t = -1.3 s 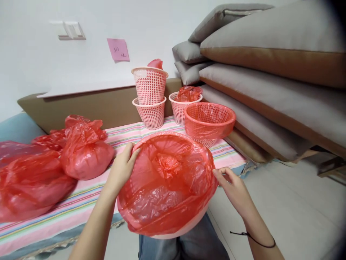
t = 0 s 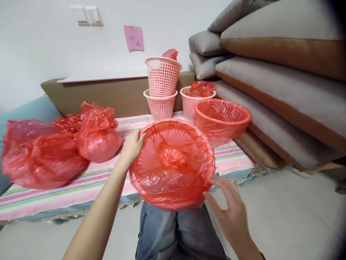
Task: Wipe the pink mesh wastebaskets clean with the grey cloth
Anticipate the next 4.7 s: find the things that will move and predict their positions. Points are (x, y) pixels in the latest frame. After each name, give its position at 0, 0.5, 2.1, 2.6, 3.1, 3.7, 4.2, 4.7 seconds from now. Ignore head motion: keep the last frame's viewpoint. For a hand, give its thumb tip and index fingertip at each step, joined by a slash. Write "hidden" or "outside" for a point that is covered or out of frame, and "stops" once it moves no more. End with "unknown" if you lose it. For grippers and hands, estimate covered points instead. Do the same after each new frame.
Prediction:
pink mesh wastebasket: (172, 165) (171, 162) (174, 169) (173, 168) (173, 168) (170, 165) (169, 172) (167, 176)
red plastic bin liner: (172, 165) (172, 162) (174, 169) (173, 168) (173, 168) (170, 164) (170, 171) (167, 175)
left hand: (145, 134)/(142, 138) (143, 133)/(143, 137) (144, 140)/(141, 144) (140, 136)/(148, 139) (132, 145)/(150, 150) (139, 142)/(135, 134) (175, 164)/(176, 155) (173, 179)/(177, 155)
right hand: (205, 191)/(208, 181) (183, 208)/(179, 205) unknown

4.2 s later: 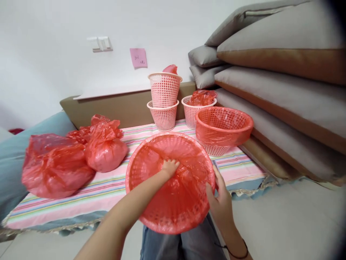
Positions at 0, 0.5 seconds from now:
left hand: (178, 174)/(179, 164) (177, 189)/(180, 164)

